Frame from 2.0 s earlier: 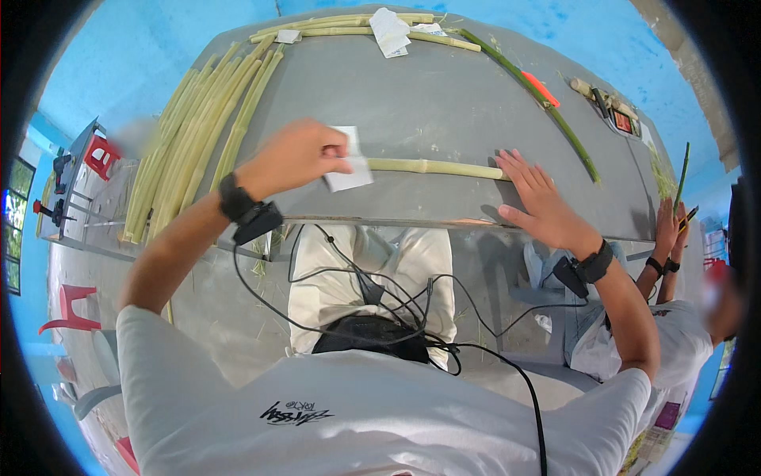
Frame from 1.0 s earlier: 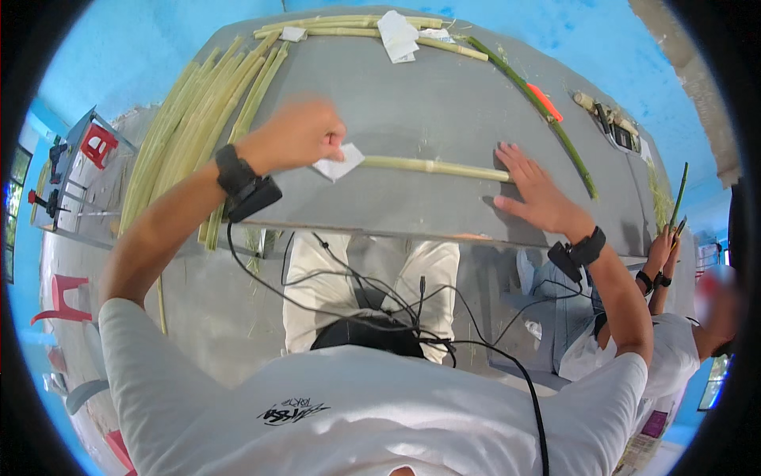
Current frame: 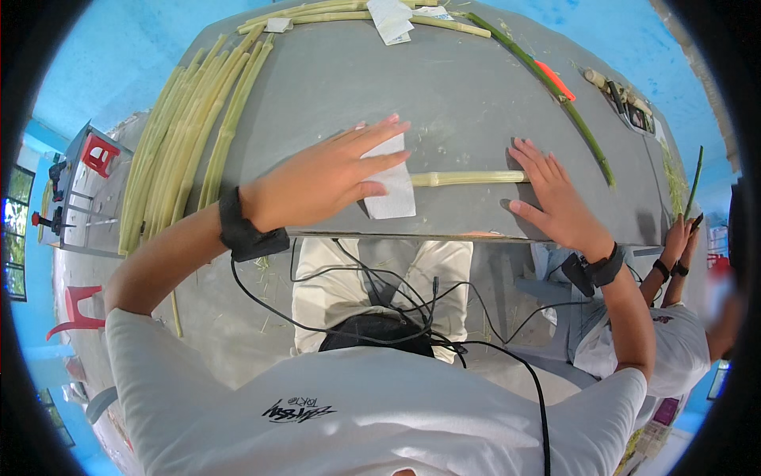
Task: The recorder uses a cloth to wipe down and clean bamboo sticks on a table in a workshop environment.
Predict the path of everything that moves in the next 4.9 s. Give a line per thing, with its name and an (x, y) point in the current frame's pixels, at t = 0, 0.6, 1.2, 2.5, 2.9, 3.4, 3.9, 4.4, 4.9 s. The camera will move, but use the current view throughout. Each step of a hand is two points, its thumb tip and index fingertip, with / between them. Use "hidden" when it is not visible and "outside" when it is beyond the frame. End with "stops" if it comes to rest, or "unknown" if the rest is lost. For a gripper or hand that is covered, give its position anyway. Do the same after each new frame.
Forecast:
pale peeled bamboo stick: (433, 178) (449, 167) (454, 144) (483, 159) (489, 164) (487, 167) (485, 169) (450, 165) (450, 165)
white sandpaper sheet: (389, 176) (390, 159) (364, 79) (362, 146) (369, 127) (367, 96) (374, 122) (432, 166) (446, 221)
left hand: (370, 190)/(408, 156) (377, 164)/(418, 127) (363, 97)/(389, 68) (333, 134)/(339, 121) (335, 155)/(350, 127) (338, 86)/(348, 72) (355, 104)/(366, 94) (400, 159)/(405, 115) (418, 209)/(440, 156)
right hand: (511, 204)/(515, 151) (528, 175)/(535, 162) (554, 174)/(556, 156) (570, 210)/(572, 195) (572, 213)/(573, 200) (570, 217)/(572, 206) (568, 220)/(570, 213) (524, 224)/(550, 144) (461, 270)/(481, 174)

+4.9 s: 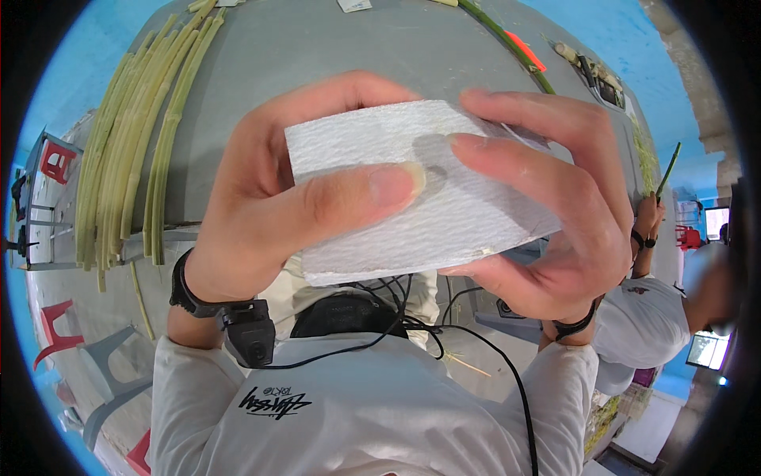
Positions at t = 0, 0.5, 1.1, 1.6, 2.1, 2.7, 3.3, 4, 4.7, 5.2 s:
pale peeled bamboo stick: (419, 132) (419, 132) (419, 132) (419, 132) (419, 132) (419, 132) (391, 150) (365, 162) (373, 174) (378, 176)
white sandpaper sheet: (426, 196) (426, 201) (431, 220) (458, 242) (413, 259) (345, 151) (318, 133) (284, 161) (263, 173) (289, 177)
left hand: (398, 183)/(413, 120) (393, 188)/(411, 128) (387, 193)/(391, 172) (408, 254)/(391, 237) (410, 253)/(385, 242) (333, 136)/(341, 108) (303, 144)/(313, 112) (280, 170)/(281, 153) (264, 185)/(258, 166) (294, 178)/(284, 161)
right hand: (441, 250)/(469, 138) (451, 247)/(466, 143) (456, 217)/(488, 191) (434, 247)/(463, 223) (428, 249)/(458, 232) (500, 199)/(511, 145) (457, 208)/(471, 148) (466, 203)/(477, 147) (484, 221)/(488, 164) (481, 230)/(495, 162)

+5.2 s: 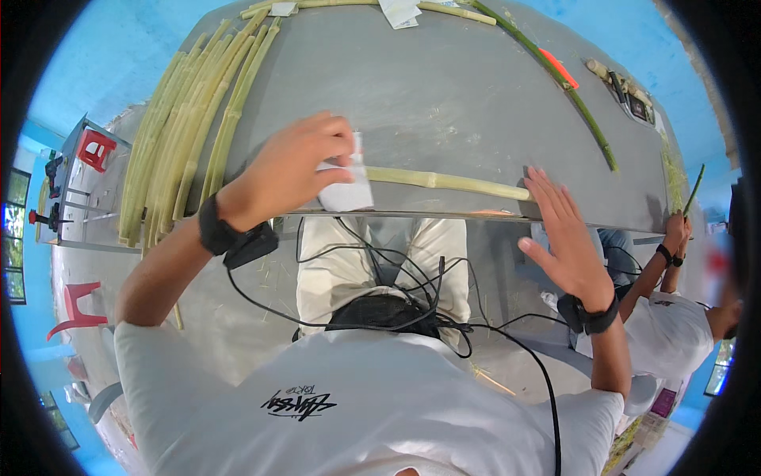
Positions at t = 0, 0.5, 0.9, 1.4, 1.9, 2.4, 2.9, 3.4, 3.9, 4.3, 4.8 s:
pale peeled bamboo stick: (430, 180) (438, 167) (432, 165) (431, 166) (431, 166) (431, 166) (431, 166) (431, 166) (431, 166) (437, 166) (372, 147)
white sandpaper sheet: (348, 176) (387, 170) (353, 168) stops
left hand: (351, 179)/(344, 162) (384, 165)/(378, 149) (378, 148)/(373, 134) (292, 246)/(380, 271) (362, 335)/(396, 315) (389, 333)/(381, 297) (412, 286)/(406, 300) (430, 315)/(408, 312) (374, 214)/(365, 185) (344, 164)/(335, 139) (459, 203)/(462, 196)
right hand: (518, 238)/(532, 176) (513, 219)/(529, 157) (512, 219)/(529, 157) (515, 215)/(532, 159) stops

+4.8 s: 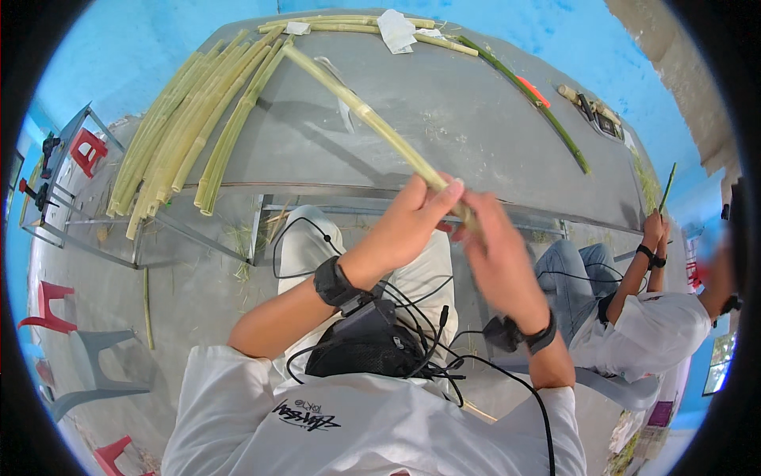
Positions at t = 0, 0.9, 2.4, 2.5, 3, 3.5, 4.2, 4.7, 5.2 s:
pale peeled bamboo stick: (378, 124) (338, 102) (406, 137) (408, 138) (405, 138) (397, 139) (406, 147) (399, 136) (404, 138)
white sandpaper sheet: (341, 105) (401, 134) (467, 144) (483, 148) (451, 140) (470, 136) (482, 149) (472, 139) (475, 145)
left hand: (451, 186)/(452, 187) (273, 152)/(266, 137) (360, 152)/(383, 114) (341, 157)/(365, 115) (386, 175)/(401, 120) (336, 148)/(348, 109) (334, 152)/(321, 138) (353, 153)/(363, 100) (382, 168)/(387, 112)
right hand: (462, 231)/(461, 195) (421, 137)/(412, 118) (463, 165)/(464, 123) (477, 172)/(477, 128) (439, 175)/(447, 125) (473, 143)/(462, 119) (488, 168)/(480, 151) (478, 157)/(470, 142) (480, 159)/(473, 145)

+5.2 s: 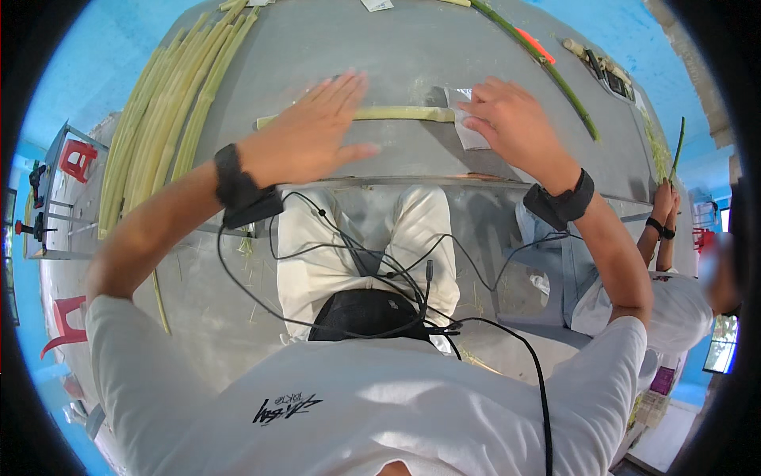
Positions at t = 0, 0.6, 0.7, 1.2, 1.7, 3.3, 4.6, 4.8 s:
pale peeled bamboo stick: (384, 112) (382, 108) (382, 119) (385, 126) (383, 102) (402, 146) (385, 112) (391, 134)
white sandpaper sheet: (466, 118) (459, 115) (486, 124) (466, 130) (476, 109) (511, 149) (475, 115) (489, 141)
right hand: (474, 128)/(465, 112) (468, 121)/(456, 103) (494, 133)/(484, 114) (476, 141)/(468, 122) (484, 116)/(480, 102) (524, 153)/(511, 136) (492, 122)/(476, 104) (502, 150)/(485, 128)

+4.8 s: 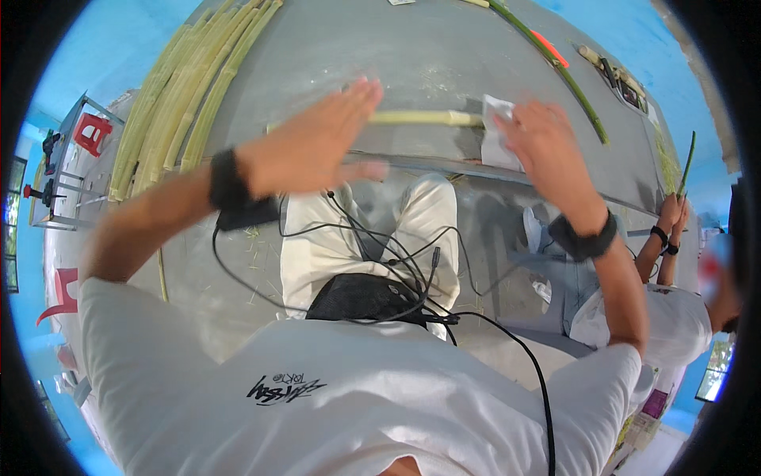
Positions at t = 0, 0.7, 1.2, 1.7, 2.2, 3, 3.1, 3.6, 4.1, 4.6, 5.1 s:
pale peeled bamboo stick: (402, 117) (398, 101) (393, 95) (396, 110) (396, 109) (395, 110) (394, 107) (397, 117) (394, 113) (392, 101) (381, 97)
white sandpaper sheet: (497, 132) (487, 120) (477, 109) (504, 133) (496, 129) (510, 130) (496, 122) (511, 136) (492, 126) (475, 110) (447, 104)
left hand: (375, 171)/(372, 91) (330, 107)/(335, 89) (349, 132)/(351, 65) (313, 165)/(320, 89) (337, 168)/(338, 86) (307, 172)/(301, 86) (342, 159)/(333, 77) (302, 164)/(307, 85) (321, 159)/(325, 81) (382, 139)/(374, 64) (373, 118)/(356, 56)
right hand: (509, 142)/(494, 119) (503, 131)/(487, 108) (484, 122)/(479, 102) (510, 141)/(501, 125) (506, 137)/(495, 122) (518, 140)/(508, 121) (504, 128)/(496, 113) (520, 145)/(511, 126) (501, 130)/(492, 114) (488, 118)/(478, 99) (460, 112)/(454, 101)

